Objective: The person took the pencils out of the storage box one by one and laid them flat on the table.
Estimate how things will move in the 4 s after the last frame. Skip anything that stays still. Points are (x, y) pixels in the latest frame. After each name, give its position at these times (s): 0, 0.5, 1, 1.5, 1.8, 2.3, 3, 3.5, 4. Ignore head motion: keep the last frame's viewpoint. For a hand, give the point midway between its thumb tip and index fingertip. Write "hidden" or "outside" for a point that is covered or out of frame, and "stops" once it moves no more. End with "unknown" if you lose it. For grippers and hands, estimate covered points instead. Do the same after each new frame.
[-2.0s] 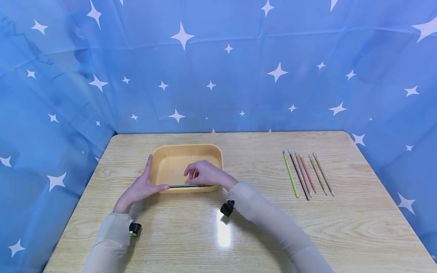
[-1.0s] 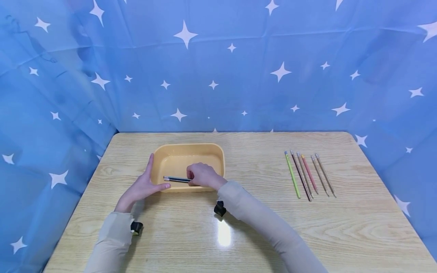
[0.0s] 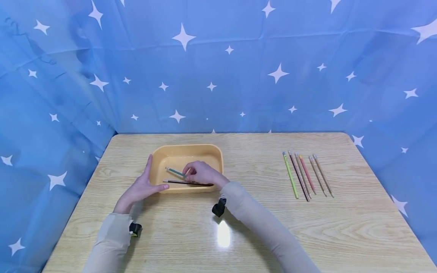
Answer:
blue-gray pencil: (186, 176) (192, 167) (204, 159) (221, 159) (230, 158) (250, 161) (278, 169) (283, 171) (284, 172)
right hand: (190, 178) (197, 169) (209, 161) (227, 159) (236, 158) (256, 162) (284, 168) (291, 173) (290, 175)

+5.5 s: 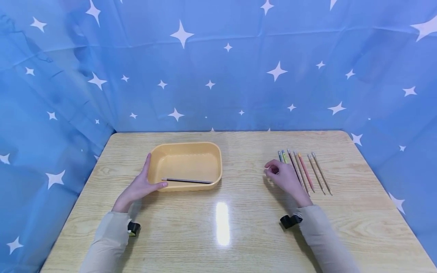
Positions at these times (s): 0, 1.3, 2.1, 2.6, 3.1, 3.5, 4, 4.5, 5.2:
black pencil: (187, 180) (187, 180) (187, 180) (187, 180) (188, 180) (189, 178) (192, 174) (190, 172) (192, 159)
right hand: (271, 169) (222, 170) (198, 176) (193, 180) (195, 179) (196, 177) (195, 176) (193, 172) (195, 158)

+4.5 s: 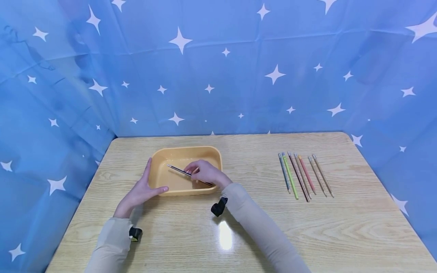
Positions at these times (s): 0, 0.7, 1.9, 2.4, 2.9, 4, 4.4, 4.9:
black pencil: (190, 175) (192, 162) (233, 161) (255, 164) (270, 168) (278, 171) stops
right hand: (193, 176) (195, 162) (237, 158) (258, 161) (274, 164) (285, 169) stops

